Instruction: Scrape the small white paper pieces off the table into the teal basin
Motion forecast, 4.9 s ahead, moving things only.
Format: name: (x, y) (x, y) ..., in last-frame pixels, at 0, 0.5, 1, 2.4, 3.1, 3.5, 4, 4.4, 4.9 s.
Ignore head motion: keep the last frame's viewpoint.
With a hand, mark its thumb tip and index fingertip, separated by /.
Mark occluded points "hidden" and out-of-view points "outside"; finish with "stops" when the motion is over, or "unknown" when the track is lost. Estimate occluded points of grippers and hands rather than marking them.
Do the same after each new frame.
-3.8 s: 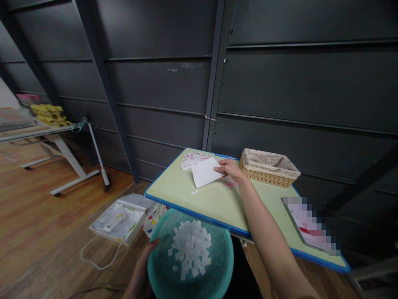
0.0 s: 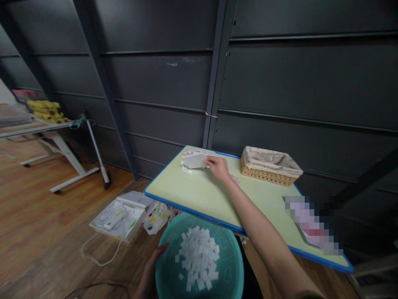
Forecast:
white plastic scraper card: (195, 161) (194, 164) (200, 162) (201, 166) (204, 169) (208, 166) (205, 166) (211, 165) (209, 164)
right hand: (204, 162)/(203, 165) (203, 164)/(202, 167) (209, 162)/(206, 161) (209, 165)/(209, 166) (213, 167)/(212, 167) (216, 165)/(213, 164) (213, 166)/(211, 164) (219, 164)/(216, 162) (216, 164)/(213, 161)

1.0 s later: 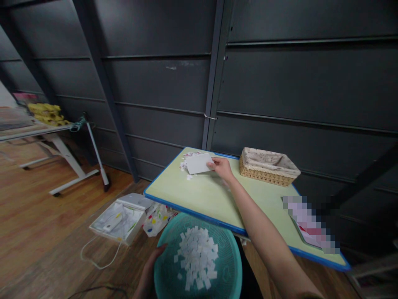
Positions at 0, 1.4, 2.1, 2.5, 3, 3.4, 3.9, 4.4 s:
white plastic scraper card: (200, 164) (200, 167) (203, 170) (207, 167) (204, 167) (210, 166) (208, 165) (211, 168)
right hand: (208, 164)/(206, 162) (208, 167)/(209, 167) (212, 168)/(211, 168) (215, 166)/(212, 165) (212, 167)/(210, 165) (218, 165)/(216, 163) (215, 165)/(212, 163) (220, 167)/(219, 169)

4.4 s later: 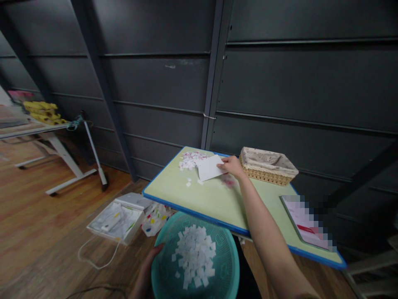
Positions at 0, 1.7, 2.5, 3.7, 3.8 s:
white plastic scraper card: (210, 168) (207, 170) (201, 181) (216, 175) (219, 173)
teal plastic basin: (195, 260) (193, 255) stops
left hand: (166, 248)/(170, 244) (165, 239)/(168, 234) (162, 242)/(163, 234) (165, 240)/(166, 240) (165, 239)/(167, 241)
right hand: (219, 167)/(218, 168) (215, 168)/(216, 169) (206, 193)/(203, 195) (221, 184)/(220, 187) (225, 184)/(223, 186)

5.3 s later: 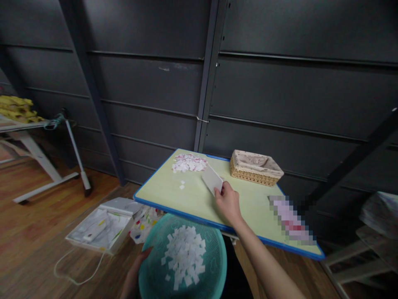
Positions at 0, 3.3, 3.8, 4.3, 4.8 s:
white plastic scraper card: (211, 179) (184, 168) (200, 171) (202, 174) (203, 174)
teal plastic basin: (183, 260) hidden hidden (187, 253) (185, 248)
right hand: (218, 189)/(217, 189) (192, 170)/(195, 175) (209, 170)/(209, 174) (210, 174)/(212, 177) (211, 174)/(213, 176)

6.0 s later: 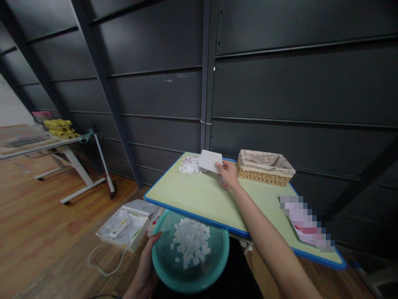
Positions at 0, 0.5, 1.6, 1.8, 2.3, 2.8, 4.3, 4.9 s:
white plastic scraper card: (210, 161) (200, 169) (190, 167) (191, 166) (189, 170) (188, 169) (193, 170) (194, 173)
teal plastic basin: (190, 249) (195, 255) stops
left hand: (166, 234)/(170, 231) (170, 240)/(171, 234) (169, 240)/(171, 239) (169, 240)/(170, 240) (169, 240)/(171, 240) (169, 239)/(171, 236) (169, 239)/(173, 237) (168, 240)/(170, 234)
right hand: (215, 164)/(214, 165) (208, 171)/(206, 171) (198, 168)/(197, 171) (198, 168)/(198, 171) (198, 169)/(198, 173) (197, 169)/(197, 174) (202, 169)/(203, 174) (202, 172)/(207, 175)

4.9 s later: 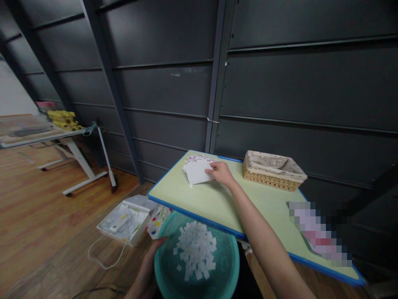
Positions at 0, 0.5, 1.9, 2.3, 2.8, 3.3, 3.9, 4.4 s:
white plastic scraper card: (199, 172) (195, 192) (199, 163) stops
right hand: (207, 171)/(212, 175) (204, 185)/(209, 184) (207, 166)/(205, 167) (204, 167)/(203, 171) stops

